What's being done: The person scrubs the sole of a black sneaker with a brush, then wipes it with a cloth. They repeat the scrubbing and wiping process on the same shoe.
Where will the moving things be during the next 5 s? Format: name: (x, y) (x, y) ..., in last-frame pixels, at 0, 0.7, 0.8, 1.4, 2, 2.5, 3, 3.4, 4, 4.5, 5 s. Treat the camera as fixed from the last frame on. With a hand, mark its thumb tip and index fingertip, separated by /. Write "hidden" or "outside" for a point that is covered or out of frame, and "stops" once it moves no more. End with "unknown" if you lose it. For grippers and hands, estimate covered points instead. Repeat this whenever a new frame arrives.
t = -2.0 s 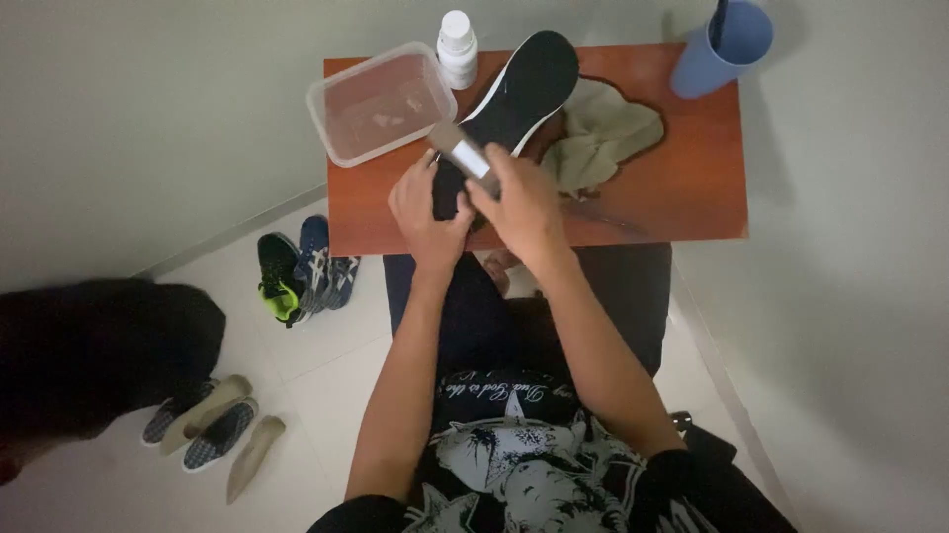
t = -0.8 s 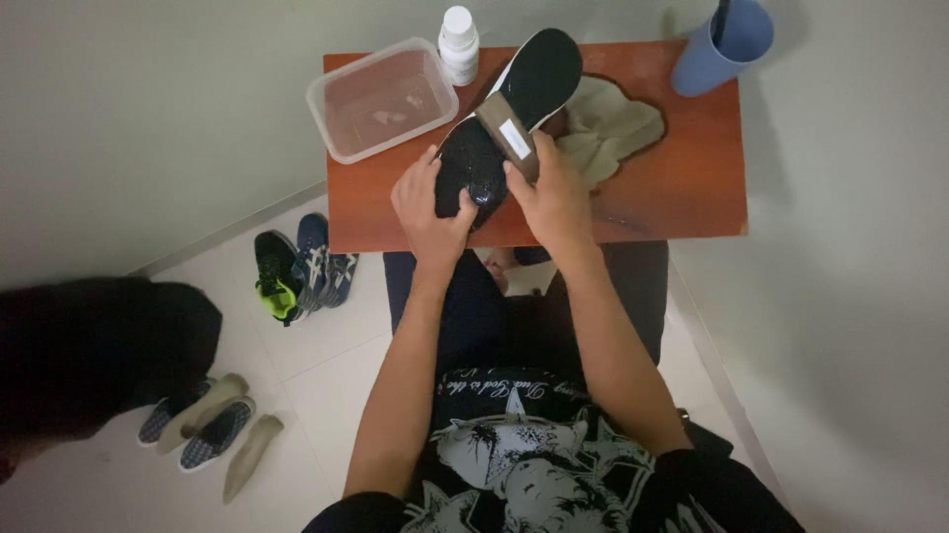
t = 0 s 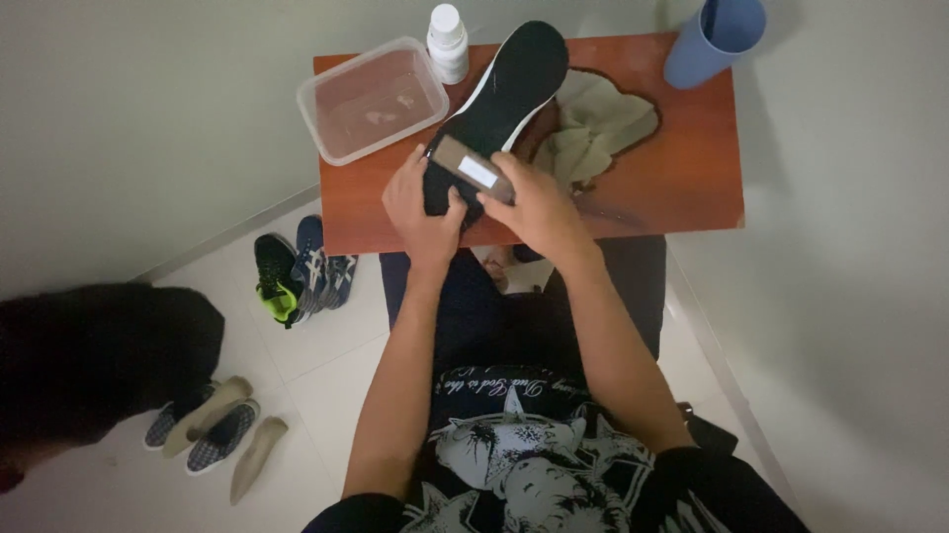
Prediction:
brown wooden brush with white label: (473, 169) (494, 145) (496, 148) (467, 172) (487, 139) (473, 152) (463, 170) (475, 174) (494, 161) (504, 148) (506, 145)
right hand: (479, 199)/(491, 162) (494, 172)/(516, 142) (496, 179)/(516, 151) (477, 203)/(490, 168) (482, 169)/(505, 145) (472, 181)/(489, 152) (464, 194)/(482, 167) (480, 199)/(493, 175) (496, 190)/(511, 162) (505, 179)/(522, 154) (502, 174)/(523, 157)

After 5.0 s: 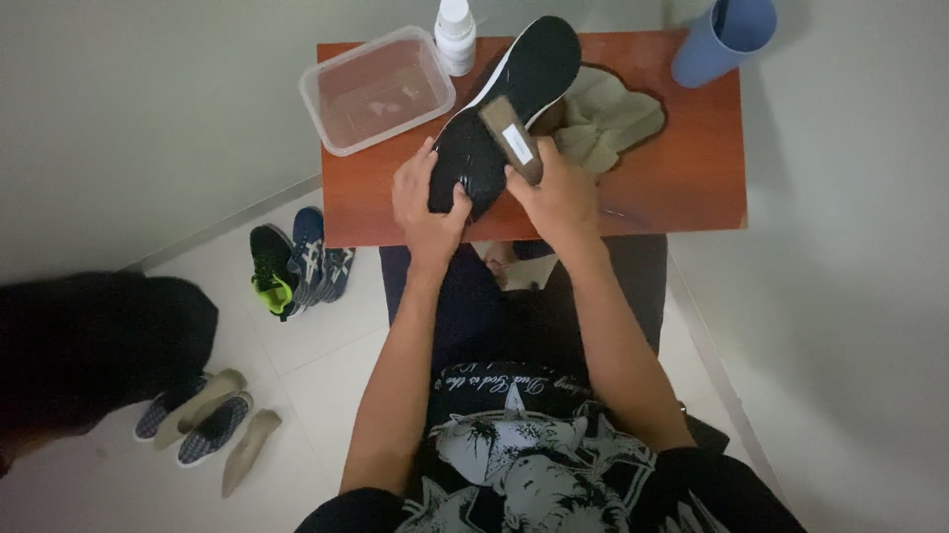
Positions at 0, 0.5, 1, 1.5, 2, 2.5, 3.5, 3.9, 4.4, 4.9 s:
brown wooden brush with white label: (512, 139) (507, 138) (496, 148) (497, 122) (471, 132) (468, 141) (492, 123) (493, 123) (472, 152) (487, 157)
right hand: (507, 169)/(529, 153) (501, 165)/(525, 146) (492, 179)/(512, 158) (495, 147)/(519, 114) (468, 162)/(488, 114) (469, 172)/(487, 136) (485, 146)/(509, 124) (483, 151)/(509, 128) (475, 176)/(491, 143) (487, 187)/(506, 157)

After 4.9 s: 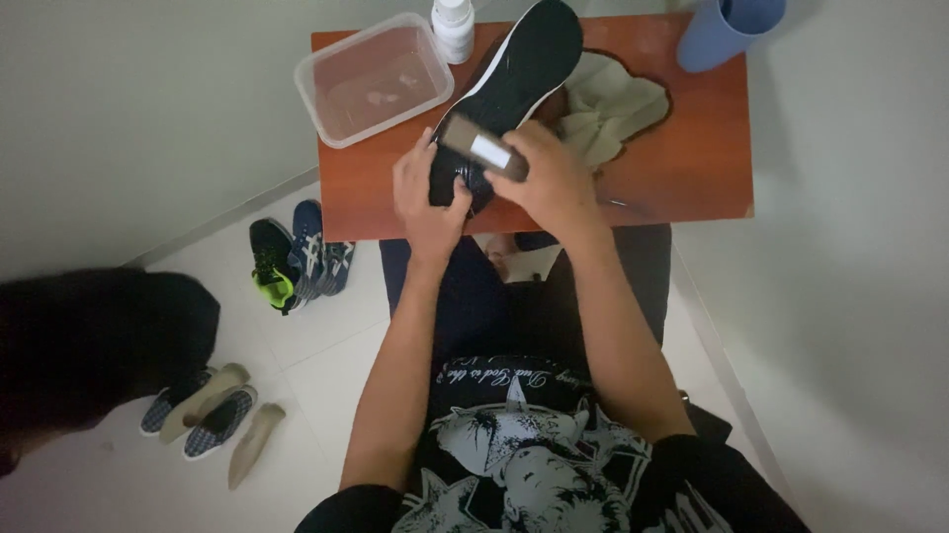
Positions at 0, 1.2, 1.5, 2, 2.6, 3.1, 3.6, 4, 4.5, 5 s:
brown wooden brush with white label: (485, 148) (487, 147) (464, 133) (506, 157) (514, 154) (485, 111) (524, 160) (482, 111) (502, 139) (475, 146)
left hand: (456, 174)/(433, 139) (472, 178)/(438, 136) (472, 178)/(436, 137) (482, 177)/(435, 133) (485, 177)/(446, 136) (484, 180)/(448, 139) (485, 178)/(453, 139) (486, 179)/(453, 140) (481, 176)/(445, 135) (478, 175)/(448, 139)
right hand: (485, 179)/(504, 147) (485, 173)/(507, 140) (469, 159)/(486, 119) (500, 182)/(522, 151) (505, 178)/(530, 149) (474, 137)/(497, 106) (515, 181)/(538, 156) (480, 135)/(503, 98) (497, 164)/(519, 133) (474, 170)/(494, 133)

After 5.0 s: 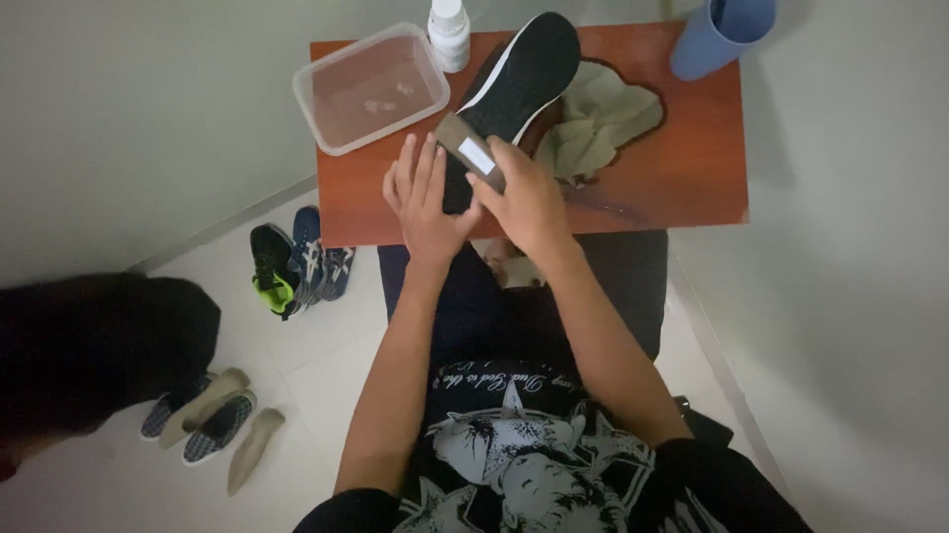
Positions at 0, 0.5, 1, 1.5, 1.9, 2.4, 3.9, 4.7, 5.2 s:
brown wooden brush with white label: (472, 152) (501, 144) (488, 173) (531, 130) (507, 158) (517, 142) (509, 154) (492, 179) (519, 139)
right hand: (470, 176)/(490, 139) (498, 167)/(515, 144) (485, 196)/(501, 163) (521, 153)/(547, 127) (502, 187)/(520, 157) (506, 164)/(529, 145) (498, 181)/(527, 171) (488, 200)/(506, 172) (506, 166)/(527, 153)

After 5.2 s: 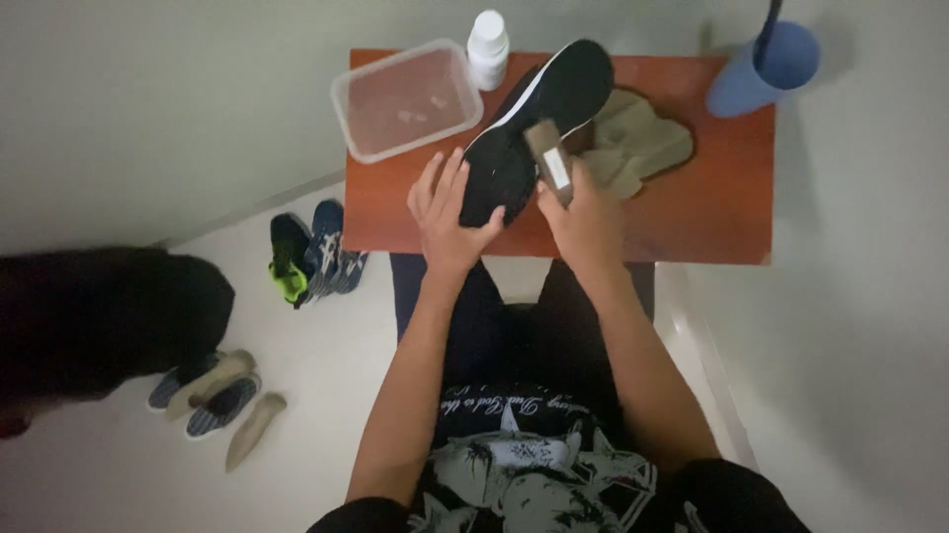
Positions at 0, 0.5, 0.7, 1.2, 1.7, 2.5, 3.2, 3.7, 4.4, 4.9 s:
brown wooden brush with white label: (552, 161) (519, 188) (527, 154) (513, 138) (518, 183) (523, 183) (531, 174) (532, 170) (534, 172) (523, 179)
right hand: (537, 187)/(558, 175) (516, 209)/(535, 181) (519, 179)/(546, 150) (505, 160)/(525, 151) (507, 201)/(529, 186) (515, 206)/(535, 178) (522, 199)/(543, 177) (524, 193)/(545, 184) (528, 198)/(547, 182) (515, 203)/(539, 187)

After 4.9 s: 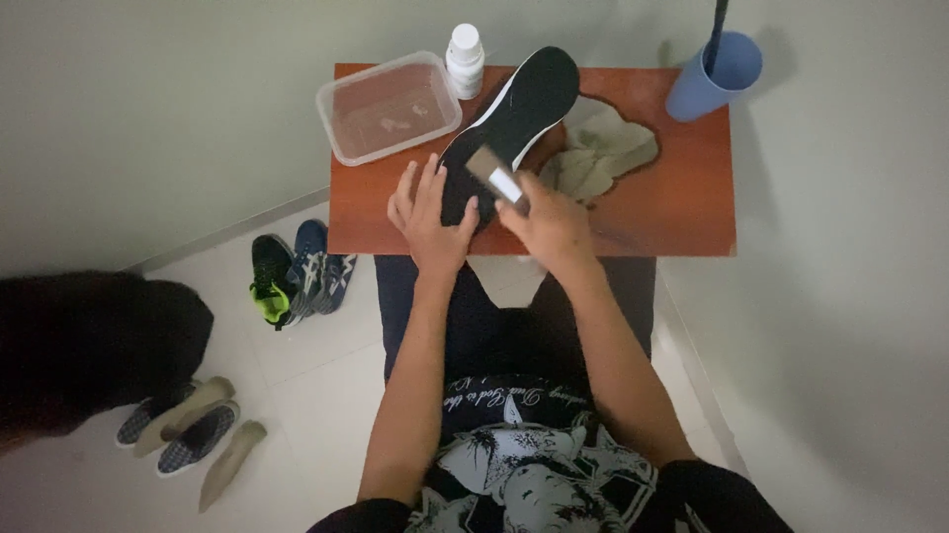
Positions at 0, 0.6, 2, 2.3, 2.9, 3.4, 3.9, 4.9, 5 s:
brown wooden brush with white label: (498, 179) (469, 167) (390, 128) (387, 119) stops
gray-green cloth: (599, 150) (599, 150) (599, 150) (599, 150) (599, 150) (590, 156) (638, 162) (632, 169) (593, 174)
left hand: (474, 195)/(444, 167) (471, 194)/(444, 167) (402, 154)/(390, 132) (408, 144)/(399, 127) (571, 191)/(572, 171) (596, 217)/(603, 196) (636, 182)/(638, 149) (607, 71)/(630, 75) (571, 107)/(587, 79)
right hand: (492, 202)/(514, 188) (469, 195)/(487, 156) (410, 139)/(411, 121) (422, 125)/(398, 93) (603, 171)/(602, 140) (641, 164)/(642, 160) (700, 122)/(695, 124) (668, 181)/(676, 161) (614, 176)/(623, 158)

